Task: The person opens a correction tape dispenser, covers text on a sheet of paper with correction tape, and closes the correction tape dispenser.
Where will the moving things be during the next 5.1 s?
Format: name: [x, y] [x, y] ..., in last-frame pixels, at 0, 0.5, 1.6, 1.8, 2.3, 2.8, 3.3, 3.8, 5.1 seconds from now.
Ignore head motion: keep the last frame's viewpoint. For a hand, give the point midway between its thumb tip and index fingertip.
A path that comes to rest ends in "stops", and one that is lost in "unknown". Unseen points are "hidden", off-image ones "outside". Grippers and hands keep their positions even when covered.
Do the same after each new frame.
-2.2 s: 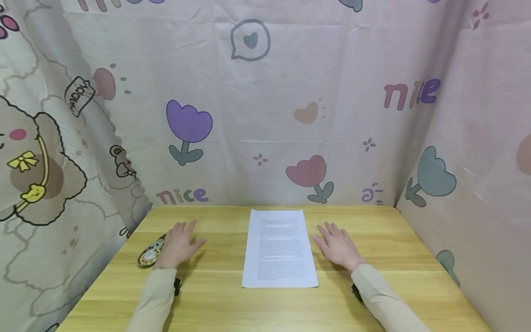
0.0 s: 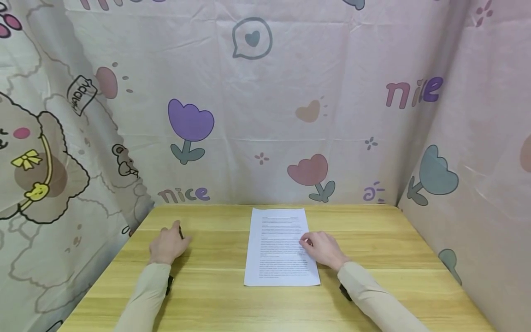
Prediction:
black and gold correction tape dispenser: [180, 235] [189, 237] [237, 237] [250, 236] [272, 235] [283, 232] [285, 239] [284, 235] [289, 236]
small dark dispenser cap: [179, 228] [188, 225] [223, 221] [232, 222] [257, 230] [264, 229] [265, 238] [260, 230] hidden
left hand: [176, 231] [184, 227] [227, 223] [238, 226] [257, 229] [265, 229] [265, 238] [261, 231] [211, 244]
right hand: [296, 245] [294, 243] [281, 245] [276, 246] [271, 239] [274, 230] [274, 238] [275, 233] [281, 239]

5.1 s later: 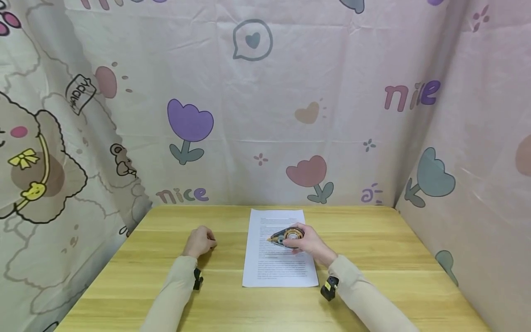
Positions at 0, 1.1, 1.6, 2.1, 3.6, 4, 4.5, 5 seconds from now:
black and gold correction tape dispenser: [288, 237] [289, 238] [289, 241] [287, 245] [281, 248] stops
left hand: [209, 245] [227, 236] [249, 249] [257, 262] stops
right hand: [279, 240] [279, 244] [279, 248] [277, 251] [272, 256] stops

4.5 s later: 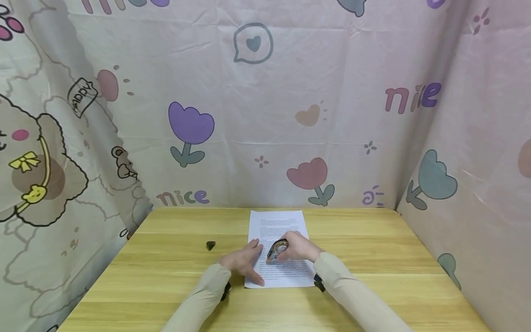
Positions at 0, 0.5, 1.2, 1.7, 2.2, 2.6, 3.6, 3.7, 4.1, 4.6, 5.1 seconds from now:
black and gold correction tape dispenser: [278, 250] [278, 250] [279, 250] [283, 249] [286, 250] [289, 250] [295, 249] [296, 249] [299, 250] stops
right hand: [272, 259] [273, 259] [275, 258] [278, 259] [282, 260] [285, 259] [290, 260] [291, 260] [294, 260] [299, 259] [299, 259]

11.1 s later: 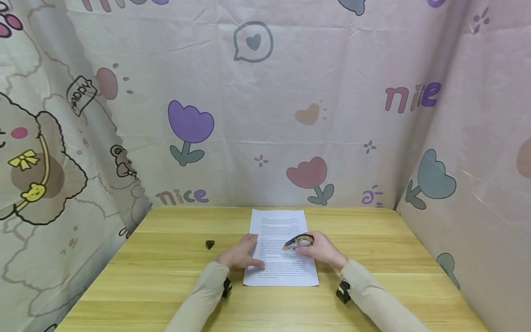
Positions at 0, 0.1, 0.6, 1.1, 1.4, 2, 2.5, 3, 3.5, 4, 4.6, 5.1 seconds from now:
black and gold correction tape dispenser: [300, 243] [299, 242] [298, 242] [296, 241] [296, 241] [297, 239] [295, 240] [292, 240] [291, 240] [288, 241] stops
small dark dispenser cap: [210, 243] [210, 243] [211, 243] [212, 243] [212, 242] [212, 240] [213, 240] [225, 237] [241, 237] [258, 239] [268, 241] [267, 243]
left hand: [255, 252] [253, 249] [228, 240] [205, 241] [205, 244] [206, 246] [210, 246] [227, 243] [244, 243] [261, 246] [268, 248] [269, 249]
right hand: [291, 251] [290, 250] [289, 248] [287, 247] [287, 247] [287, 246] [286, 246] [283, 244] [282, 245] [279, 246] [278, 245] [275, 248]

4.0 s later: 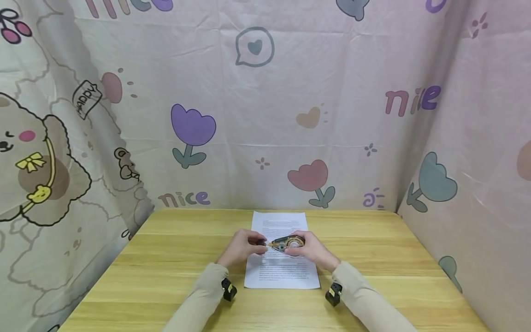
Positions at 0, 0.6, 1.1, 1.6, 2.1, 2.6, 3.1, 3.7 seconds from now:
black and gold correction tape dispenser: [289, 243] [288, 242] [285, 243] [284, 243] [291, 241] [307, 241] [329, 238] [345, 237]
small dark dispenser cap: [259, 242] [269, 243] [268, 245] [270, 240] [278, 238] [295, 237] [318, 234] [336, 232]
left hand: [262, 248] [269, 250] [270, 252] [272, 244] [265, 242] [251, 244] stops
right hand: [280, 248] [278, 247] [276, 250] [276, 246] [284, 244] [302, 245] [325, 241] [343, 240]

